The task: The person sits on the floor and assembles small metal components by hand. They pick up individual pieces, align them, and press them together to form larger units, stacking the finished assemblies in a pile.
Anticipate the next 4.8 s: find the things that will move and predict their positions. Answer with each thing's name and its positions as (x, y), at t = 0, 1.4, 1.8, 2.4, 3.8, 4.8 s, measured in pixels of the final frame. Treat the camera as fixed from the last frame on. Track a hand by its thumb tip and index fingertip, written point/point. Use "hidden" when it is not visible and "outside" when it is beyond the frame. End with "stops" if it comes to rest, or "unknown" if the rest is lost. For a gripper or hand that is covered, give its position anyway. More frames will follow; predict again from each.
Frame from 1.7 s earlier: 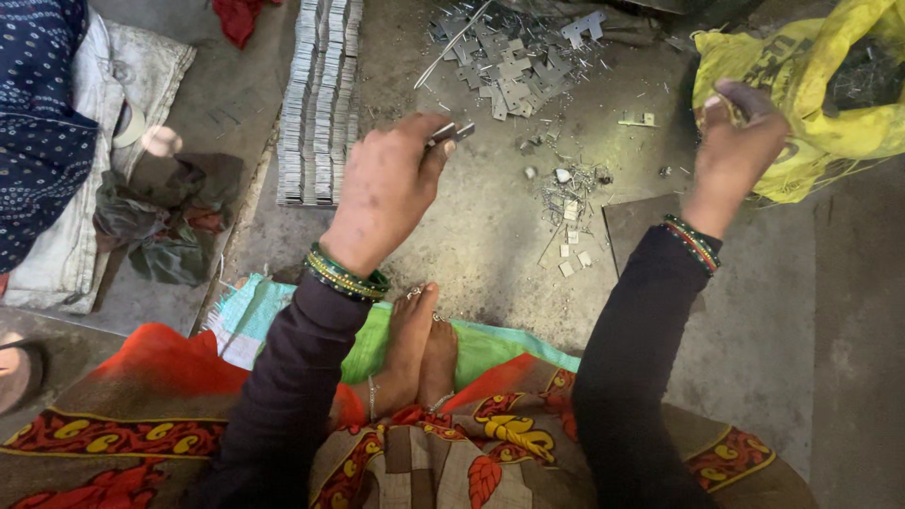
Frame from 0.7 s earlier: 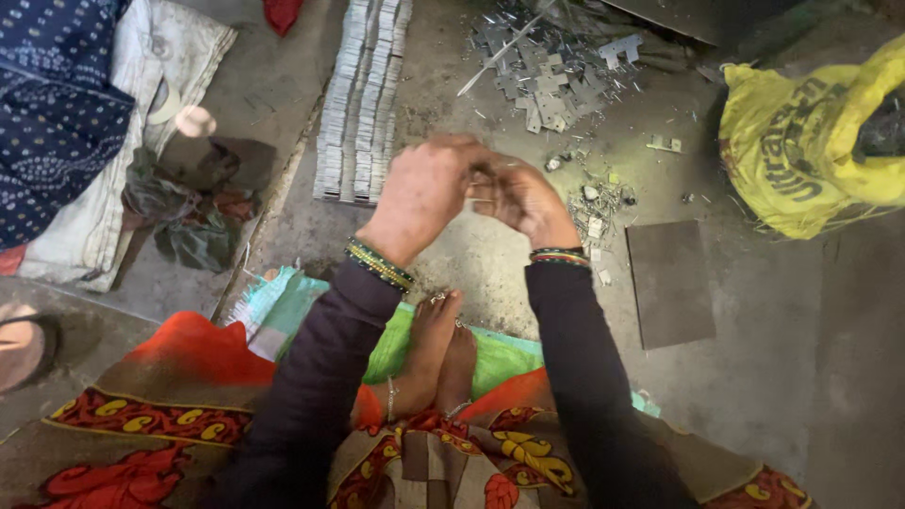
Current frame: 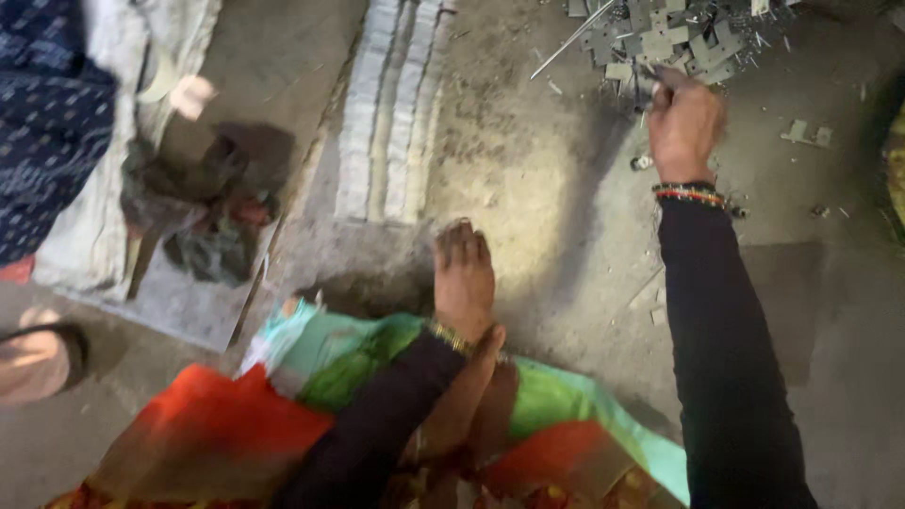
stack of notched metal hinge plates: (652, 82) hidden hidden hidden (661, 115) (474, 230)
heap of loose metal hinge plates: (676, 37) (652, 160) (639, 152) (617, 150) (592, 174) (585, 193)
left hand: (481, 261)/(475, 234) (471, 285)/(468, 250) (472, 284)/(467, 252) (466, 284)/(466, 254) (472, 270)/(467, 238) (472, 181)/(492, 189)
right hand: (662, 91)/(656, 72) (814, 28)/(834, 37) (664, 86)/(661, 82) (568, 16)/(558, 14) (665, 126)/(675, 122) (517, 171)/(544, 130)

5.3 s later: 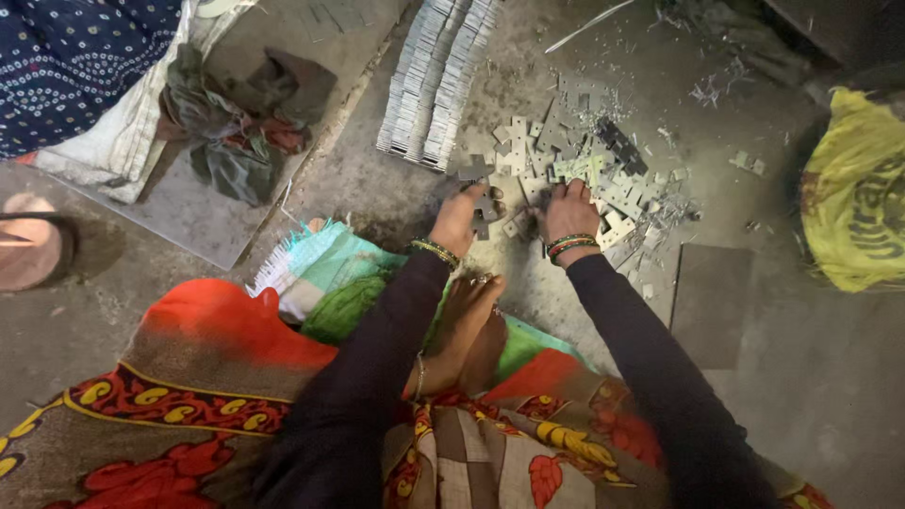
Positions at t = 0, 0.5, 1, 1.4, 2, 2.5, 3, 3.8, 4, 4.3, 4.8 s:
stack of notched metal hinge plates: (481, 208) (484, 203) (483, 194) (472, 198) (476, 218) (486, 211) (496, 218) (491, 222) (486, 221) (484, 216) (474, 210)
left hand: (485, 176)/(488, 179) (502, 173)/(507, 179) (504, 169)/(507, 176) (495, 176)/(496, 186) (498, 176)/(513, 199) (501, 186)/(511, 198) (519, 200)/(526, 215) (488, 159)/(522, 196) (493, 167)/(515, 196) (470, 158)/(498, 186) (474, 160)/(492, 183)
right hand: (546, 198)/(565, 183) (537, 214)/(577, 199) (561, 231)/(584, 217) (549, 215)/(564, 202) (550, 235)/(545, 214) (549, 230)/(581, 207) (537, 179)/(535, 178) (558, 235)/(582, 219) (543, 235)/(572, 225) (503, 205)/(515, 211) (524, 211)/(545, 199)

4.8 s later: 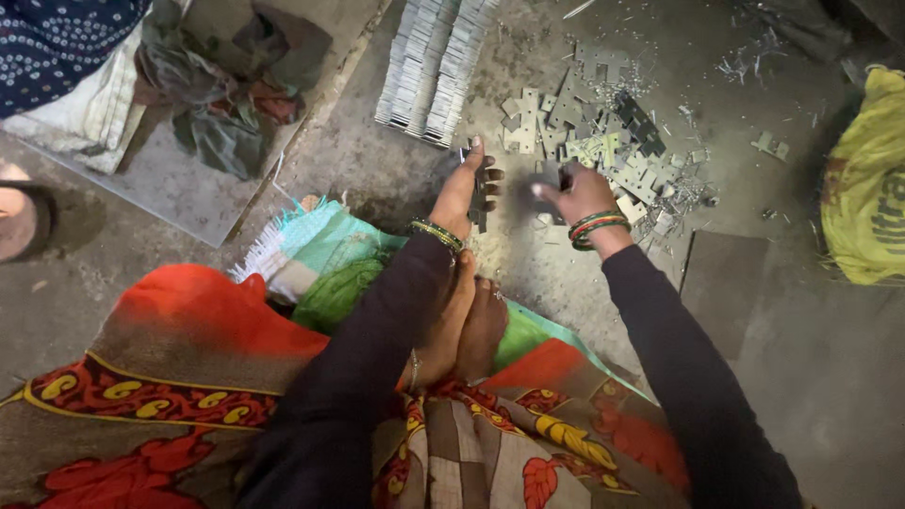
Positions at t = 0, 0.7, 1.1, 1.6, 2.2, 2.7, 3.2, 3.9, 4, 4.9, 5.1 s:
left hand: (479, 134)/(498, 160) (477, 155)/(499, 177) (475, 161)/(493, 170) (485, 170)/(497, 171) (482, 165)/(495, 164) (485, 166)/(494, 170) (478, 173)/(494, 174) (479, 157)/(491, 159) (480, 158)/(491, 158) (490, 162)/(495, 168) (486, 161)/(491, 177)
right hand: (531, 191)/(553, 178) (564, 93)/(584, 94) (576, 96)/(588, 52) (587, 104)/(599, 73) (538, 136)/(557, 81) (531, 172)/(523, 165) (513, 143)/(512, 97) (527, 157)/(546, 125) (517, 150)/(537, 111) (514, 172)/(529, 135) (513, 187)/(514, 160)

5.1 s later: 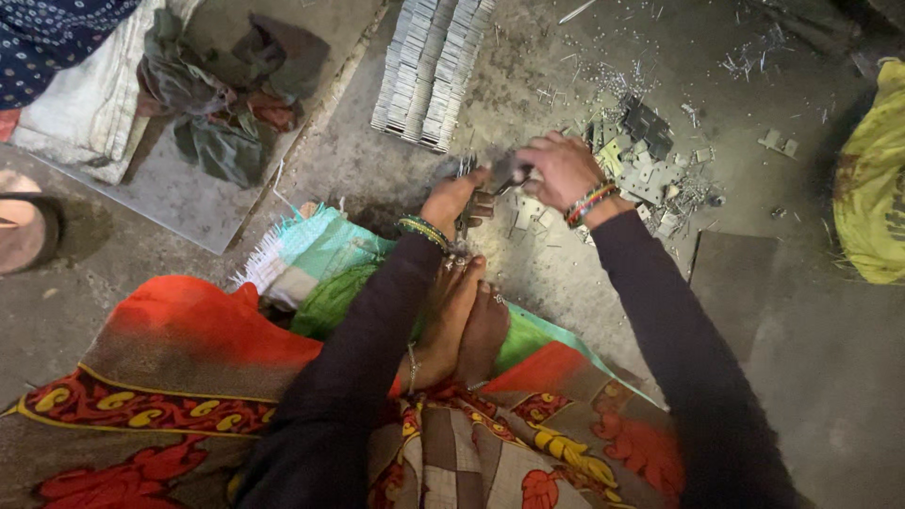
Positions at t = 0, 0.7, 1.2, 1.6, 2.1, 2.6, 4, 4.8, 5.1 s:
stack of notched metal hinge plates: (465, 195) (472, 193) (470, 188) (468, 187) (466, 183) (470, 185) (509, 234) (530, 227) (535, 233)
left hand: (487, 164)/(492, 180) (488, 152)/(496, 176) (486, 146)/(494, 170) (485, 141)/(493, 166) (483, 136)/(494, 160) (489, 149)/(496, 172) (525, 210)/(533, 222) (547, 250)/(537, 246) (553, 256)/(543, 242)
right hand: (514, 190)/(515, 163) (510, 217)/(508, 189) (505, 226)/(510, 197) (508, 225)/(503, 179) (505, 218)/(508, 210) (523, 191)/(513, 172) (637, 214)/(637, 206) (576, 239)/(577, 201) (580, 228)/(583, 211)

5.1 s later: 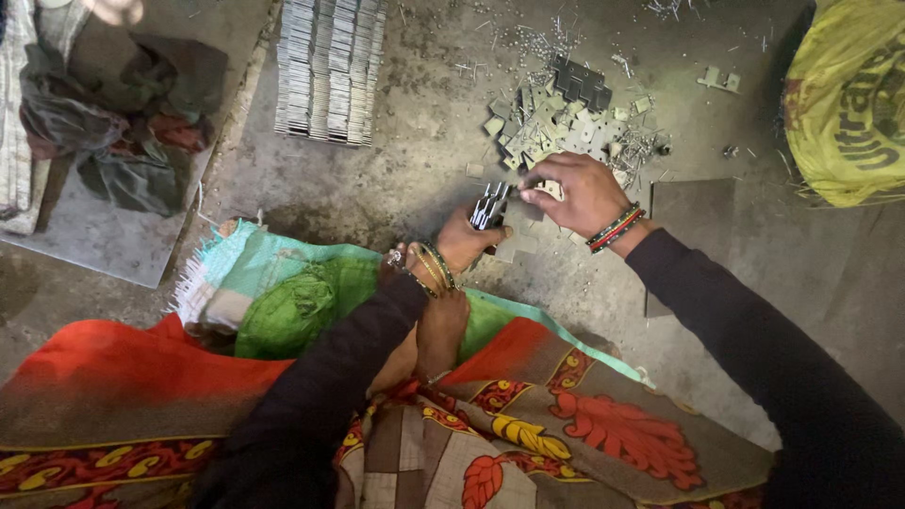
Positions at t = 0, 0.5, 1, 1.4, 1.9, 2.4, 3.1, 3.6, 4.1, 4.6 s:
stack of notched metal hinge plates: (489, 212) (479, 202) (468, 208) (469, 214) (468, 214) (472, 216) (469, 208) (470, 215) stops
left hand: (510, 233)/(499, 220) (499, 218)/(495, 215) (481, 197)/(492, 198) (475, 190)/(487, 192) (474, 186)/(486, 191) (468, 184)/(492, 194) (463, 180)/(490, 181) (479, 199)/(486, 207) (480, 190)/(490, 192) (475, 198)/(483, 203)
right hand: (524, 201)/(525, 183) (580, 168)/(606, 119) (526, 220)/(544, 205) (555, 196)/(585, 176) (553, 197)/(556, 193) (582, 202)/(603, 196) (608, 176)/(617, 142) (523, 237)/(525, 213) (581, 191)/(597, 176) (569, 123)/(565, 96)

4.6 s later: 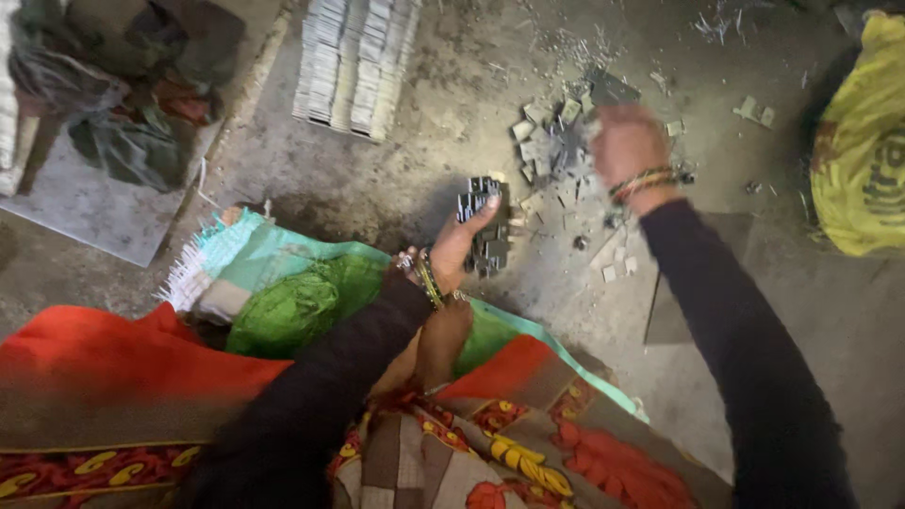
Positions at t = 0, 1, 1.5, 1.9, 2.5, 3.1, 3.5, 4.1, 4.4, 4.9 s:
stack of notched metal hinge plates: (485, 223) (488, 220) (472, 206) (480, 206) (483, 209) (478, 202) (482, 204) (485, 214) (475, 208) (458, 199)
heap of loose metal hinge plates: (573, 134) (565, 162) (579, 147) stops
left hand: (490, 204)/(497, 209) (489, 195)/(504, 204) (482, 180)/(488, 180) (484, 179)/(493, 177) (471, 171)/(501, 178) (469, 171)/(484, 178) (469, 176)/(498, 180) (484, 194)/(496, 198) (472, 187)/(491, 190) (467, 180)/(469, 177)
right hand: (594, 137)/(594, 108) (618, 154)/(638, 101) (545, 189)/(552, 175) (564, 219)/(579, 190) (548, 218)/(551, 204) (564, 197)/(569, 180) (567, 204)/(592, 185) (579, 202)/(581, 176) (564, 189)/(572, 177) (513, 180)/(524, 160)

